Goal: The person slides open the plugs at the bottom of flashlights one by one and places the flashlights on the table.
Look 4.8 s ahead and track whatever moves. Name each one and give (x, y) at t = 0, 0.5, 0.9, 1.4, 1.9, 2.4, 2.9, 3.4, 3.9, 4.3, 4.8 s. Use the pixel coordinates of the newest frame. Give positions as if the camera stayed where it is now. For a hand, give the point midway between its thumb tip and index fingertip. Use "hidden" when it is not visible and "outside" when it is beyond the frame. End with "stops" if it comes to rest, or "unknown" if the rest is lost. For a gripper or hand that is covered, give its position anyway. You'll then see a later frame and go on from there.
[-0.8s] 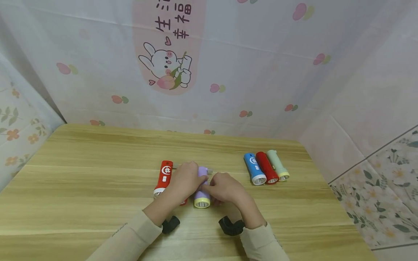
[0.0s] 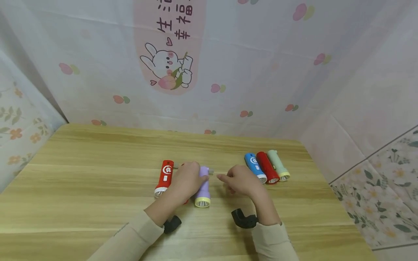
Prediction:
purple flashlight with yellow rim: (203, 187) (208, 188) (208, 196) stops
blue flashlight with white rim: (255, 167) (255, 167) (255, 167) (255, 167) (253, 169) (254, 167) (253, 170) (252, 170) (253, 164) (248, 159) (238, 158)
left hand: (206, 178) (211, 178) (229, 172) (246, 164) (250, 167) (249, 168) (251, 168) (251, 167) (253, 161) (250, 154) (239, 148)
right hand: (225, 184) (236, 171) (247, 165) (254, 166) (257, 171) (256, 173) (256, 176) (253, 177) (255, 172) (247, 160) (237, 156)

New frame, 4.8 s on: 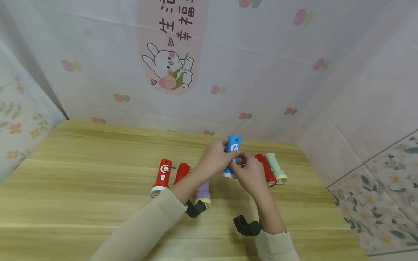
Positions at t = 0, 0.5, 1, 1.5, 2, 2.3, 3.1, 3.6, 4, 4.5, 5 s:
blue flashlight with white rim: (232, 156) (222, 162) (212, 168) (213, 171) (211, 174) (211, 174) (211, 182) (211, 182) (215, 182) (215, 184) (214, 186)
left hand: (237, 150) (228, 153) (220, 161) (220, 164) (217, 163) (215, 162) (211, 159) (210, 158) (213, 159) (213, 162) (213, 163)
right hand: (234, 158) (223, 164) (209, 172) (209, 176) (206, 177) (206, 177) (204, 187) (204, 186) (206, 188) stops

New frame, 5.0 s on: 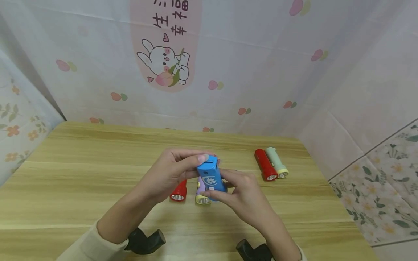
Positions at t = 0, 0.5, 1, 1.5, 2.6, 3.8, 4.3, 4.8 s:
blue flashlight with white rim: (212, 178) (211, 182) (210, 184) (211, 185) (210, 187) (210, 188) (210, 183) (213, 178)
left hand: (212, 158) (212, 162) (212, 165) (213, 166) (213, 170) (213, 169) (214, 162) (216, 162)
right hand: (206, 186) (206, 190) (206, 194) (206, 194) (206, 197) (205, 196) (205, 192) (208, 187)

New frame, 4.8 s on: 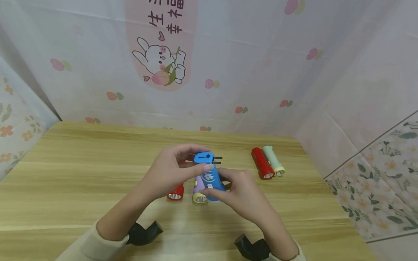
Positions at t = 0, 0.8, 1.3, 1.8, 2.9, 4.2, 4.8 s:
blue flashlight with white rim: (210, 176) (207, 176) (217, 177) (218, 181) (215, 184) (211, 186) (211, 185)
left hand: (212, 160) (221, 155) (228, 157) (229, 161) (224, 169) (217, 178) (217, 177)
right hand: (204, 185) (214, 176) (223, 177) (227, 183) (223, 185) (218, 187) (216, 186)

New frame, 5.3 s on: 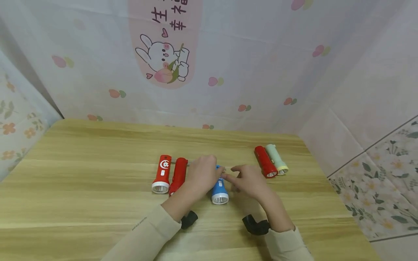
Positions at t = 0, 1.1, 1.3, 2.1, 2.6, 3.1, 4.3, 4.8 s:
plain red flashlight: (265, 162) (264, 161) (264, 159) (262, 161) (259, 161) (258, 156) (242, 142) (233, 144)
left hand: (222, 171) (249, 151) (253, 152) (255, 157) (258, 158) (259, 151) (243, 132) (235, 134)
right hand: (229, 174) (266, 164) (266, 165) (265, 168) (260, 168) (259, 163) (241, 151) (231, 155)

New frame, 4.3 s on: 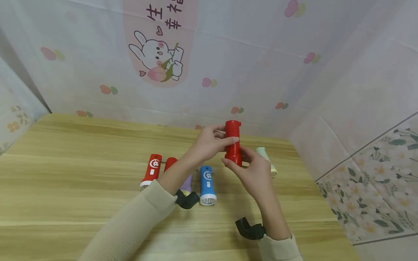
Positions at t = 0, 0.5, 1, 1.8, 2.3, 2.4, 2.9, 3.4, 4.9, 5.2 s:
plain red flashlight: (233, 144) (224, 145) (217, 150) (217, 155) (217, 156) (218, 157) (216, 158) (214, 160) stops
left hand: (234, 133) (226, 135) (220, 145) (223, 148) (223, 148) (224, 150) (218, 140) (216, 142) (217, 145) (216, 145)
right hand: (232, 152) (221, 156) (211, 162) (209, 164) (209, 165) (209, 165) (208, 166) (207, 167) (206, 171) (206, 172)

